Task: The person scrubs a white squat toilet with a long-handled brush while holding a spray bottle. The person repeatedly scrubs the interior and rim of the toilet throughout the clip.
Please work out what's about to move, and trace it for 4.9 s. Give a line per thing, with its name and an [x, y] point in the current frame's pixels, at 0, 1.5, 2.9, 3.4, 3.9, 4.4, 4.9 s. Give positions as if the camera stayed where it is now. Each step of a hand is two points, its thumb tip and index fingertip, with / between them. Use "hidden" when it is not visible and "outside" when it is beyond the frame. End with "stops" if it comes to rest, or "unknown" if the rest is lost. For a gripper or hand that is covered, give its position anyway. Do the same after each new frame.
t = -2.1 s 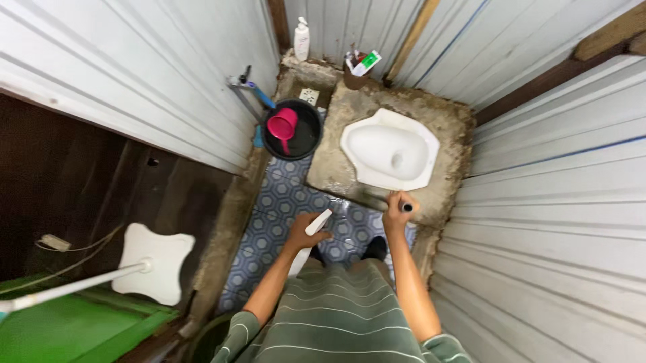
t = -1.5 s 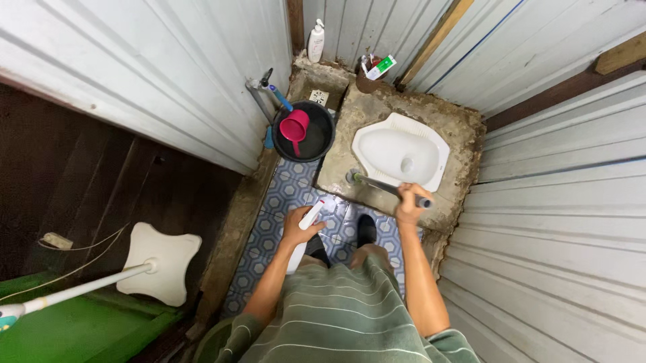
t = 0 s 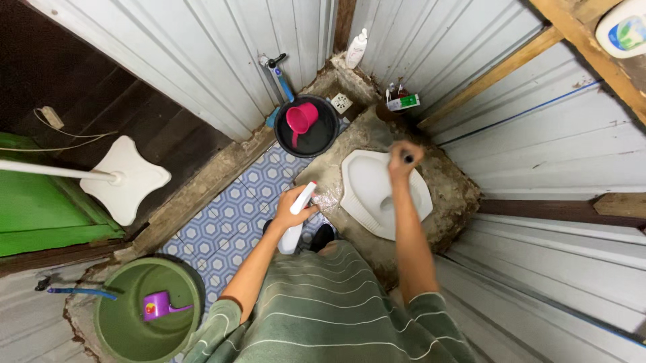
long-handled gray toilet brush: [402, 146] [317, 187] [316, 154] [331, 149] [318, 139] [310, 113] [311, 104]
white spray bottle with red nozzle: [297, 215] [252, 221] [219, 183] [261, 158] [265, 141] [234, 101] [226, 90]
left hand: [317, 207]/[313, 195] [271, 214]/[266, 202] [239, 187]/[244, 174] [279, 162]/[282, 151] [282, 146]/[287, 135] [248, 114]/[256, 104] [240, 105]/[251, 94]
right hand: [399, 143]/[403, 147] [310, 209]/[316, 218] [290, 181]/[291, 188] [307, 180]/[308, 187] [290, 171]/[293, 178] [273, 137]/[272, 142] [273, 120]/[273, 125]

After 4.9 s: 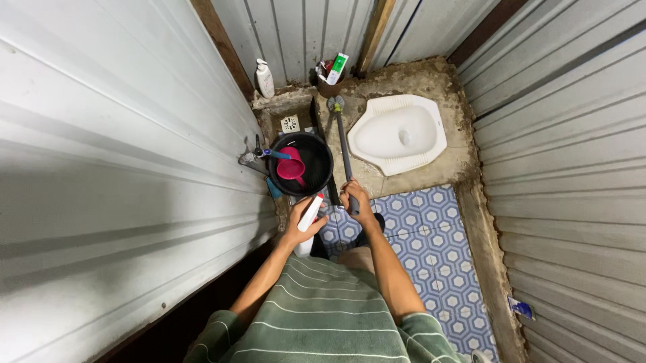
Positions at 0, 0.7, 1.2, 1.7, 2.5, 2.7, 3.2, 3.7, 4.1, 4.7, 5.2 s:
long-handled gray toilet brush: [345, 154] [353, 164] [344, 167] [340, 169] [338, 168] [348, 195] [369, 191] [389, 203] [406, 200] [390, 185] [380, 167]
white spray bottle with red nozzle: [308, 223] [306, 219] [303, 221] [299, 221] [298, 226] [307, 226] [330, 233] [356, 244] [380, 250] [383, 259] [361, 248]
left hand: [327, 217]/[322, 203] [326, 211]/[320, 200] [323, 213]/[317, 202] [320, 215]/[313, 203] [319, 218]/[313, 206] [326, 219]/[320, 207] [350, 227]/[344, 214] [373, 232]/[364, 223] [396, 237]/[386, 228] [397, 246]/[387, 237] [378, 237]/[367, 228]
right hand: [341, 196]/[347, 198] [346, 200]/[352, 203] [332, 200]/[337, 203] [325, 203]/[331, 204] [334, 201]/[340, 203] [344, 233]/[351, 232] [371, 236]/[376, 237] [408, 246]/[415, 252] [420, 233]/[428, 234] [401, 214]/[408, 215] [390, 198]/[396, 200]

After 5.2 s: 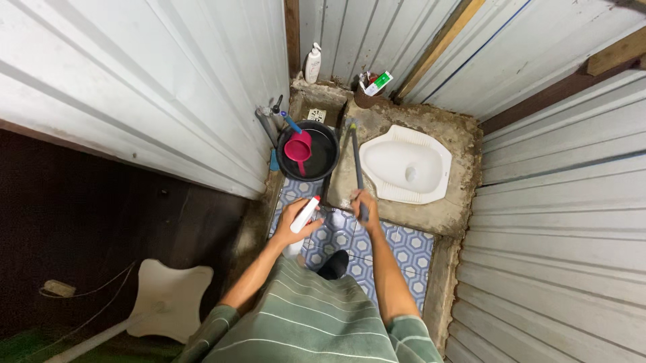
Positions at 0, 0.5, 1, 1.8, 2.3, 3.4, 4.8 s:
long-handled gray toilet brush: [358, 169] [360, 197] [371, 166] [369, 142] [378, 193] [391, 196] [414, 217]
white spray bottle with red nozzle: [302, 223] [300, 220] [322, 233] [322, 209] [323, 202] [370, 255] [374, 262]
left hand: [322, 222]/[317, 208] [321, 215]/[316, 203] [338, 228]/[334, 215] [338, 204]/[332, 193] [341, 197]/[335, 187] [386, 243]/[377, 235] [390, 251]/[382, 241]
right hand: [353, 202]/[358, 206] [360, 231]/[365, 236] [368, 194]/[372, 198] [368, 170]/[373, 175] [380, 227]/[389, 233] [395, 229]/[403, 231] [421, 232]/[431, 239]

